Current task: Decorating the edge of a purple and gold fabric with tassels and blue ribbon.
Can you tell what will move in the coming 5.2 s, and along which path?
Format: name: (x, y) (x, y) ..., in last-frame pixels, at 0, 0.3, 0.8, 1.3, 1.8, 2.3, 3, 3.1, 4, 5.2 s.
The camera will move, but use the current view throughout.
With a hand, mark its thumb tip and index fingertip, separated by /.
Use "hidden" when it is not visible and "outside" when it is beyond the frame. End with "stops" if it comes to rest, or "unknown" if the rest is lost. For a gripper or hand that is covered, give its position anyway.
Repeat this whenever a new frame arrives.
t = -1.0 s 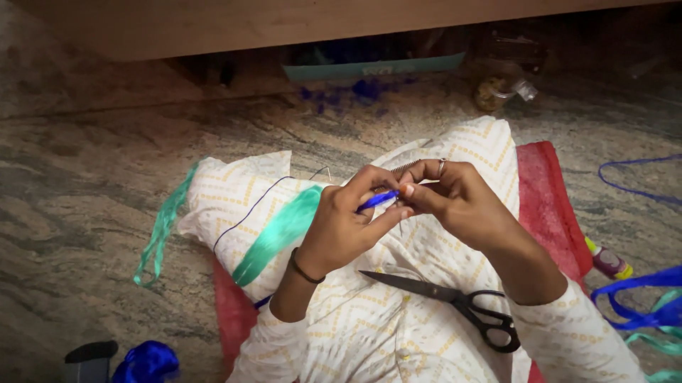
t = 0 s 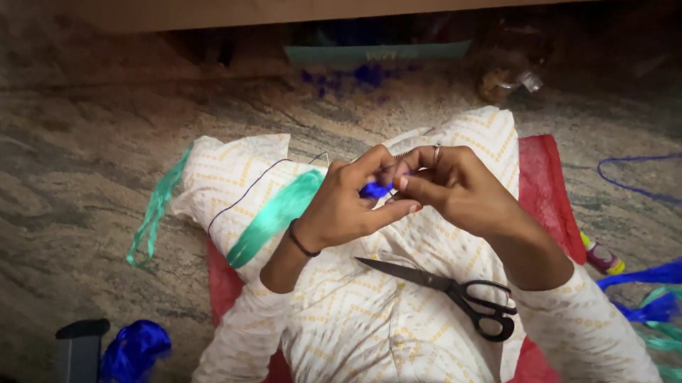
blue silk thread bundle: (375, 190) (380, 174) (365, 188) (355, 189) (375, 154) (467, 56) (463, 71) (462, 71) (383, 145) (483, 200)
metal needle: (392, 196) (408, 169) (390, 168) (387, 182) (477, 89) outside outside outside (405, 64) (433, 203)
brown comb: (396, 161) (396, 161) (396, 161) (396, 161) (396, 161) (396, 161) (396, 161) (396, 161) (372, 199) (497, 193)
left hand: (416, 208)/(392, 182) (405, 173)/(391, 164) (373, 166)/(369, 162) (370, 187)/(376, 189) (306, 215)/(316, 215) (412, 138)/(420, 136) (423, 150)/(431, 144) (424, 153)/(431, 145) (407, 81)/(416, 69) (428, 220)/(439, 216)
right hand: (405, 180)/(399, 181) (414, 162)/(407, 160) (400, 174)/(390, 174) (395, 189)/(406, 195) (492, 94)/(504, 71) (590, 32)/(590, 28) outside outside (392, 216)/(381, 189) (537, 198)/(533, 190)

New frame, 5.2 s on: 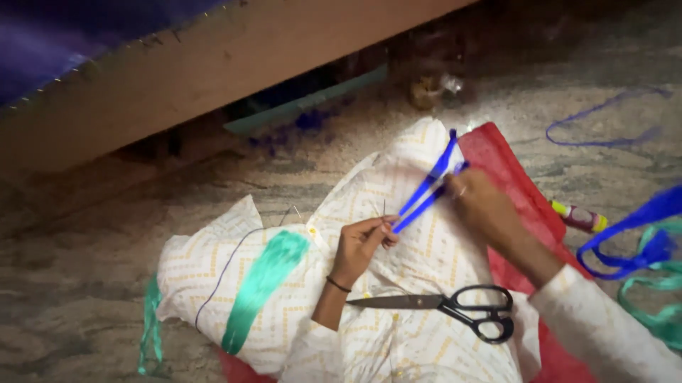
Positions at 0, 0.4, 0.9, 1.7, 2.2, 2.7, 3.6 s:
blue silk thread bundle: (426, 191) (421, 191) (415, 191) (409, 195) (410, 193) stops
metal needle: (385, 210) (367, 211) (359, 211) (347, 211) (348, 211) (363, 208) hidden
brown comb: (439, 181) (488, 121) (471, 148) (471, 111) (448, 145) (481, 138) (463, 155)
left hand: (386, 227)/(395, 219) (370, 227)/(380, 219) (361, 222)/(366, 211) (350, 223)/(352, 211) (353, 223)/(356, 211) (362, 221)/(362, 209) (347, 223)/(346, 214)
right hand: (471, 173)/(467, 167) (474, 163)/(473, 159) (476, 163)/(471, 152) (478, 160)/(475, 155) (468, 178)/(465, 172) (490, 185)/(487, 166) (485, 192)/(479, 185)

